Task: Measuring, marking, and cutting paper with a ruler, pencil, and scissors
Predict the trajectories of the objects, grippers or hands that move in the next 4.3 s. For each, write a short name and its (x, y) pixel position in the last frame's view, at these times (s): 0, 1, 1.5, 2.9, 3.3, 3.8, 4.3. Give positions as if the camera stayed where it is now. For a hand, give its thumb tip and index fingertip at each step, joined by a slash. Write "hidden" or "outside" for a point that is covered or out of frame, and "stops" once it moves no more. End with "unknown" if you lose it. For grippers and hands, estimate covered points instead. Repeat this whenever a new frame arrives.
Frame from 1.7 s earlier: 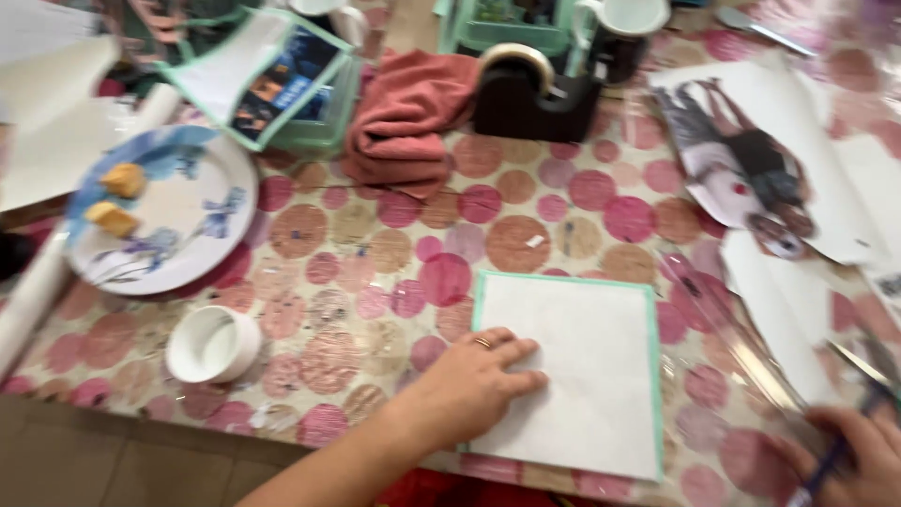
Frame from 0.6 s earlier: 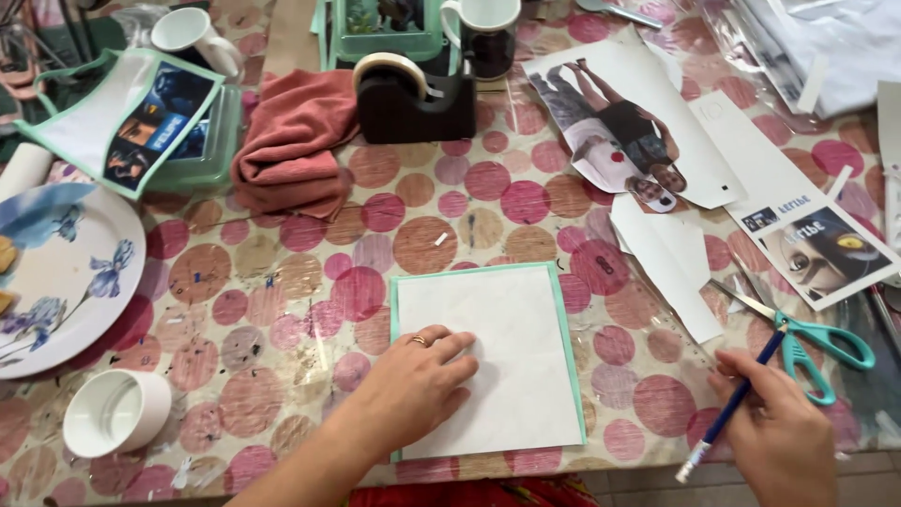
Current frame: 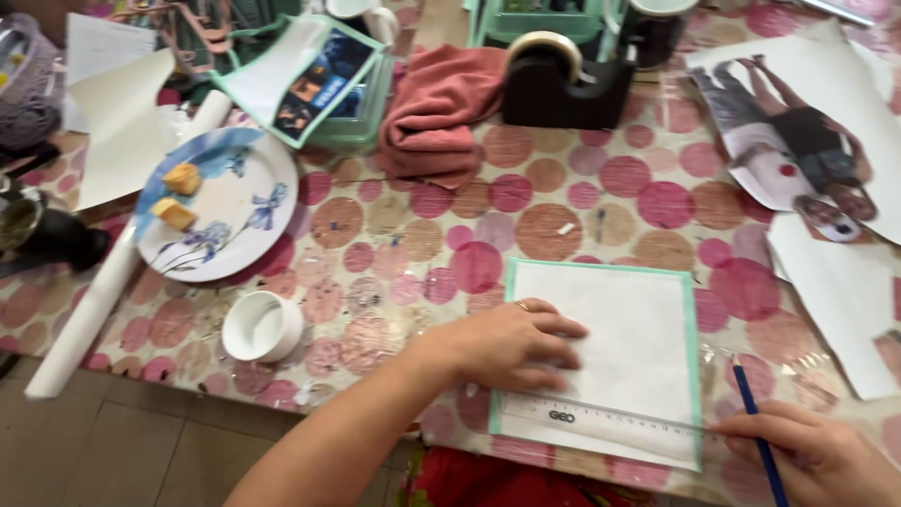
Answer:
blue pencil: (759, 434) (760, 439) (785, 450) (764, 479) (733, 485) stops
left hand: (560, 388)/(576, 371) (549, 413)/(576, 371) (550, 416)/(578, 372) (554, 419)/(578, 373) (557, 419)/(580, 372) stops
right hand: (739, 452)/(715, 429) (719, 451)/(723, 424) (733, 463)/(745, 435) (709, 483)/(730, 451) (690, 480)/(707, 460) (687, 477)/(714, 462) (689, 473)/(718, 460)

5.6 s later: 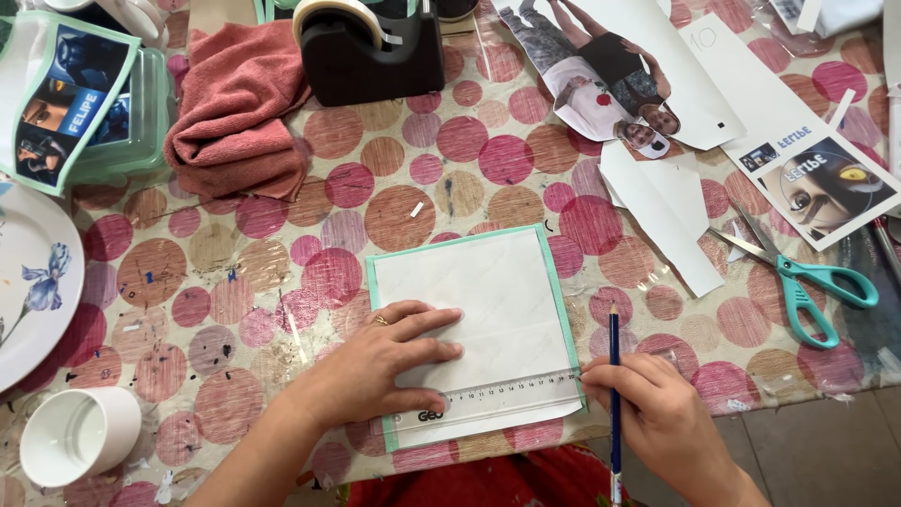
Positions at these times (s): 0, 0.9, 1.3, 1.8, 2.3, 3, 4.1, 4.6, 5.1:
blue pencil: (615, 401) (612, 397) (607, 375) (604, 373) (605, 394) (623, 403) (580, 448) (450, 491) (433, 496)
left hand: (444, 409)/(458, 356) (437, 408)/(454, 356) (433, 407)/(453, 354) (432, 408)/(452, 354) (435, 412)/(453, 357) (447, 405)/(485, 406) stops
right hand: (593, 392)/(589, 378) (589, 404)/(592, 386) (590, 396)/(586, 377) (587, 393)/(585, 374) (591, 402)/(589, 390) (610, 402)/(601, 355) (559, 434)/(560, 427) (438, 473)/(444, 461) (420, 475)/(413, 462)

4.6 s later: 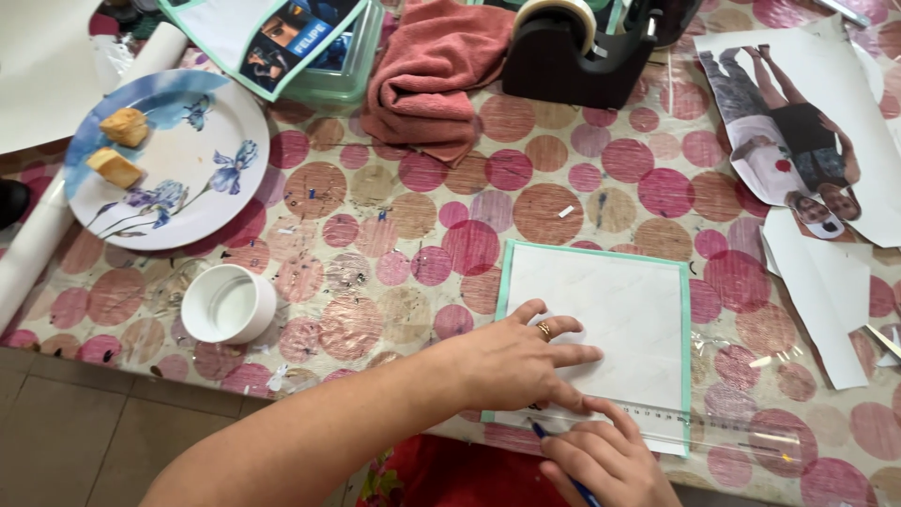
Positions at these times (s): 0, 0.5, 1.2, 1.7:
clear plastic ruler: (638, 427) (647, 426) (524, 317) (449, 250)
blue pencil: (574, 476) (548, 475) (821, 357) (821, 357)
left hand: (555, 396)/(582, 411) (559, 397)/(583, 413) (453, 330)/(452, 335) (436, 326)/(415, 286)
right hand: (540, 458)/(549, 449) (517, 453)/(515, 439) (805, 403)/(819, 384) (679, 447)/(666, 421)

